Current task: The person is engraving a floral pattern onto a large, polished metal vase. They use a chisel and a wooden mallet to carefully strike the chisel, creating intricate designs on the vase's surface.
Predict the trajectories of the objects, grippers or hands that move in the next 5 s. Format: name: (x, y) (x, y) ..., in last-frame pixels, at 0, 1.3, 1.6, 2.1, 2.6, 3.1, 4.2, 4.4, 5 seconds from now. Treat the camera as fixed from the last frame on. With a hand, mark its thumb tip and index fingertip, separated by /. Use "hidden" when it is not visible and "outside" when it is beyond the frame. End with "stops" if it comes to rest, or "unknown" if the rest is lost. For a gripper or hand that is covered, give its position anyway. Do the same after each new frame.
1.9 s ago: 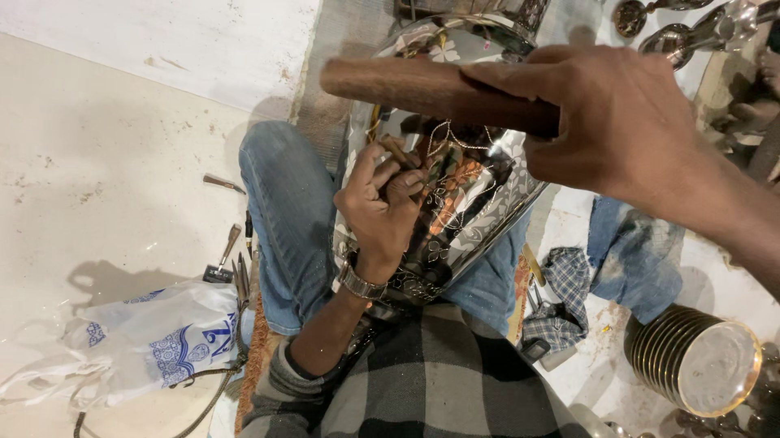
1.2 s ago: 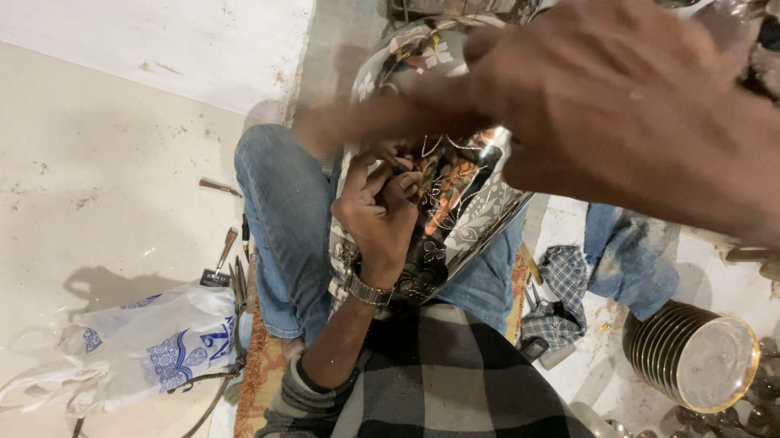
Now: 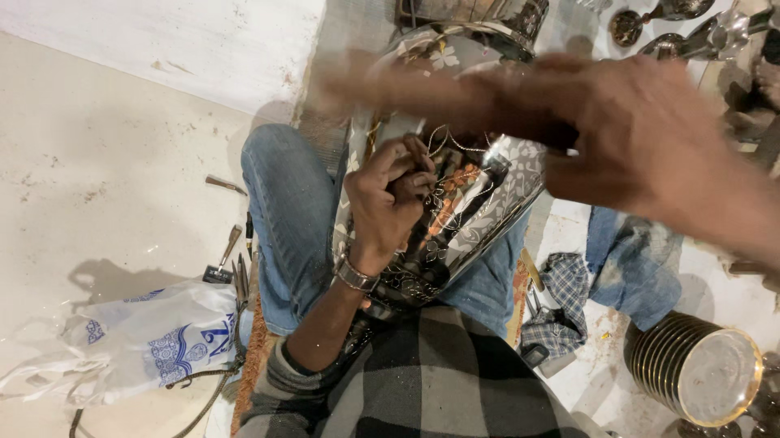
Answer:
wooden mallet stick: (451, 100) (593, 208) (622, 106) (576, 113) (530, 242) (529, 214) (511, 128) (490, 118) (430, 146)
small metal chisel: (420, 156) (477, 184) (435, 162) (461, 172) (481, 192) (419, 147) (438, 155) (422, 153) (399, 183)
left hand: (407, 170)/(424, 152) (437, 183)/(482, 180) (426, 175)/(442, 149) (434, 183)/(465, 164) (459, 181)/(489, 188) (421, 167)/(427, 138) (419, 177)/(434, 139) (420, 171)/(425, 143) (401, 183)/(399, 169)
right hand: (553, 128)/(504, 80) (548, 273)/(577, 233) (608, 205)/(615, 167) (572, 229)/(562, 209) (507, 295)/(540, 263) (498, 267)/(535, 224) (599, 183)/(584, 150) (587, 157)/(566, 123) (538, 142)/(447, 97)

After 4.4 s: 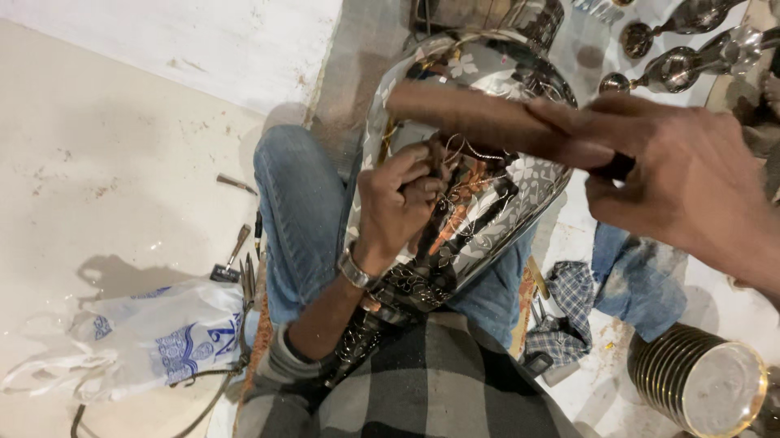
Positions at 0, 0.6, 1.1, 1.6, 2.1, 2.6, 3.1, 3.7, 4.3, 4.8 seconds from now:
wooden mallet stick: (506, 125) (449, 151) (443, 132) (561, 209) (550, 180) (438, 90) (437, 101) (445, 90) (391, 73) (420, 46)
small metal chisel: (436, 158) (413, 187) (401, 172) (446, 142) (411, 138) (413, 148) (417, 148) (426, 141) (411, 153) (431, 146)
left hand: (433, 176)/(440, 149) (415, 187)/(414, 173) (419, 179)/(409, 158) (439, 161)/(457, 124) (426, 155)/(418, 122) (424, 160)/(412, 129) (418, 161)/(418, 134) (436, 155)/(435, 133) (425, 172)/(419, 153) (435, 158)/(437, 143)
right hand: (600, 166)/(581, 133) (556, 151)/(468, 104) (560, 146)/(483, 101) (527, 261)/(538, 232) (526, 249)/(546, 202) (535, 114)/(488, 64) (552, 104)/(480, 67) (564, 106)/(493, 58) (506, 83)/(415, 23) (518, 90)/(479, 5)

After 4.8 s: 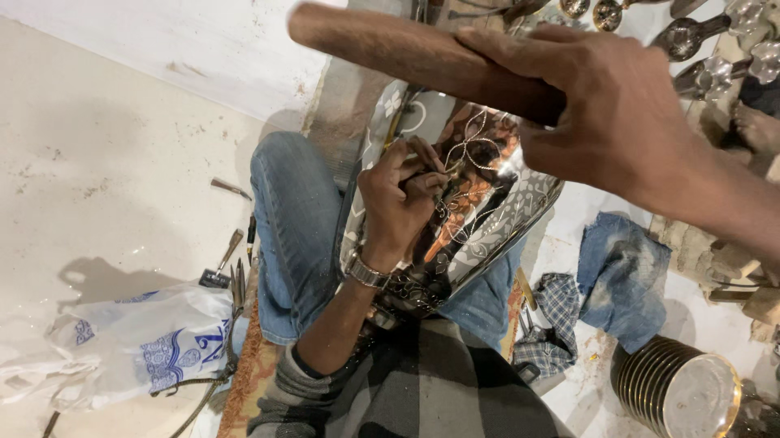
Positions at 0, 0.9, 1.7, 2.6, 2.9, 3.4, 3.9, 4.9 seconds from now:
wooden mallet stick: (427, 61) (516, 133) (561, 139) (531, 184) (608, 130) (514, 103) (585, 89) (440, 95)
small metal chisel: (430, 157) (464, 159) (461, 153) (468, 164) (472, 158) (443, 145) (470, 158) (419, 158)
left hand: (433, 168)/(436, 154) (440, 181)/(463, 172) (435, 178)/(471, 140) (429, 170)/(478, 139) (429, 174)/(483, 137) (430, 178)/(447, 128) (441, 178)/(475, 145) (424, 179)/(424, 146)
right hand: (517, 106)/(483, 26) (580, 181)/(553, 124) (553, 222)/(572, 154) (543, 249)/(561, 197) (584, 221)/(609, 170) (585, 158)/(581, 149) (578, 183)/(599, 117) (549, 118)/(480, 61)

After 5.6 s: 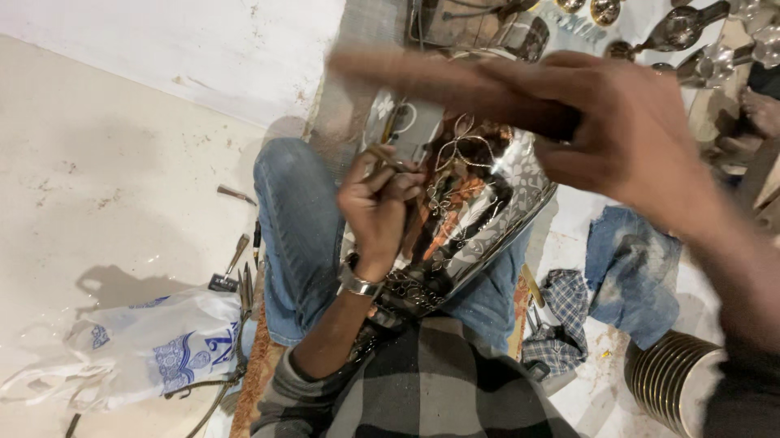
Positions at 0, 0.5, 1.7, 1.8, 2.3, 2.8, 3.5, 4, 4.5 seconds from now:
wooden mallet stick: (453, 88) (570, 276) (566, 138) (514, 156) (483, 145) (616, 259) (580, 243) (590, 259) (556, 263)
small metal chisel: (390, 159) (474, 163) (483, 181) (475, 178) (468, 180) (498, 215) (496, 231) (507, 206) (503, 227)
left hand: (409, 167)/(404, 147) (440, 183)/(470, 148) (433, 191)/(467, 171) (433, 190)/(461, 171) (439, 187)/(457, 178) (462, 203)/(498, 205) (451, 204)/(490, 208) (467, 203)/(499, 210) (482, 211)/(500, 219)
right hand: (543, 129)/(514, 71) (520, 313)/(524, 309) (570, 236)/(585, 212) (573, 253)/(581, 238) (562, 236)/(558, 206) (529, 293)/(539, 292) (522, 320)/(511, 324) (499, 315)/(511, 312) (486, 321)/(506, 309)

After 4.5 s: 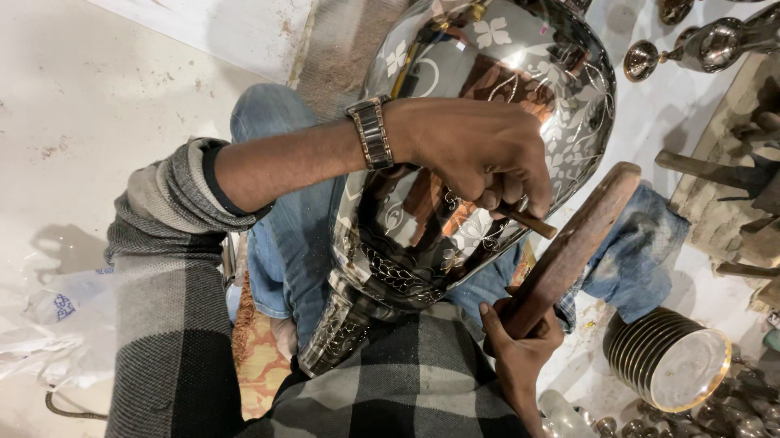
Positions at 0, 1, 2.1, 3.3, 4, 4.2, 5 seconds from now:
wooden mallet stick: (570, 253) (559, 270) (547, 108) (599, 163) (627, 192) (588, 172) (570, 210)
small metal chisel: (526, 220) (520, 222) (489, 153) (473, 172) (496, 202) (497, 203) (502, 210)
left hand: (504, 198)/(525, 211) (493, 194)/(526, 203) (448, 169)/(483, 146) (453, 180)/(485, 151) (450, 199)/(496, 188) (449, 196)/(494, 189) (461, 199)/(508, 203)
right hand: (487, 308)/(509, 295) (510, 304)/(526, 301) (609, 229)/(607, 210) (556, 243)/(572, 238) (561, 253)/(575, 254) (555, 269)/(573, 258) (561, 291)/(585, 282)

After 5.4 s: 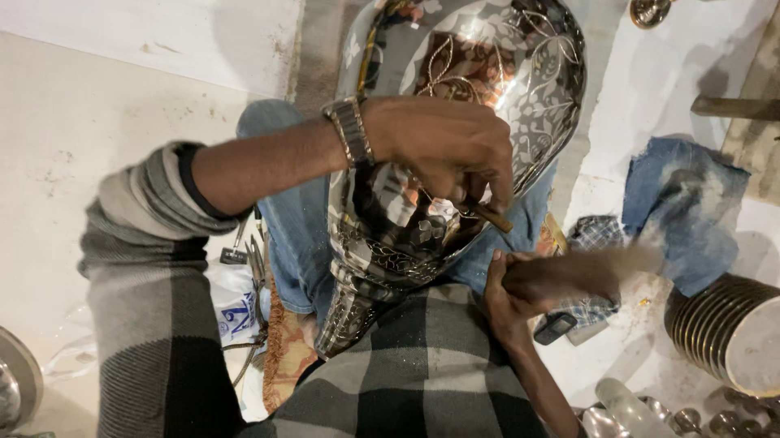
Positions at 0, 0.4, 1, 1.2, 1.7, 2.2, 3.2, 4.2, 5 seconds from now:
wooden mallet stick: (579, 273) (594, 340) (541, 234) (593, 290) (607, 312) (603, 249) (578, 117) (557, 73) (557, 171)
small metal chisel: (487, 215) (479, 219) (498, 211) (491, 214) (489, 211) (496, 187) (438, 119) (468, 138) (482, 180)
left hand: (467, 188)/(504, 202) (462, 186)/(489, 206) (469, 180)/(508, 194) (465, 183)/(502, 197) (465, 193)/(497, 207) (456, 170)/(498, 179) (436, 140)/(447, 105) (422, 148)/(457, 131) (436, 160)/(485, 177)
right hand: (495, 251)/(497, 273) (504, 254)/(509, 272) (483, 263)/(501, 258) (499, 271)/(505, 276) (504, 268)/(506, 284) (521, 271)/(534, 269) (516, 219)/(529, 205) (562, 187)/(562, 160) (517, 243)/(533, 233)

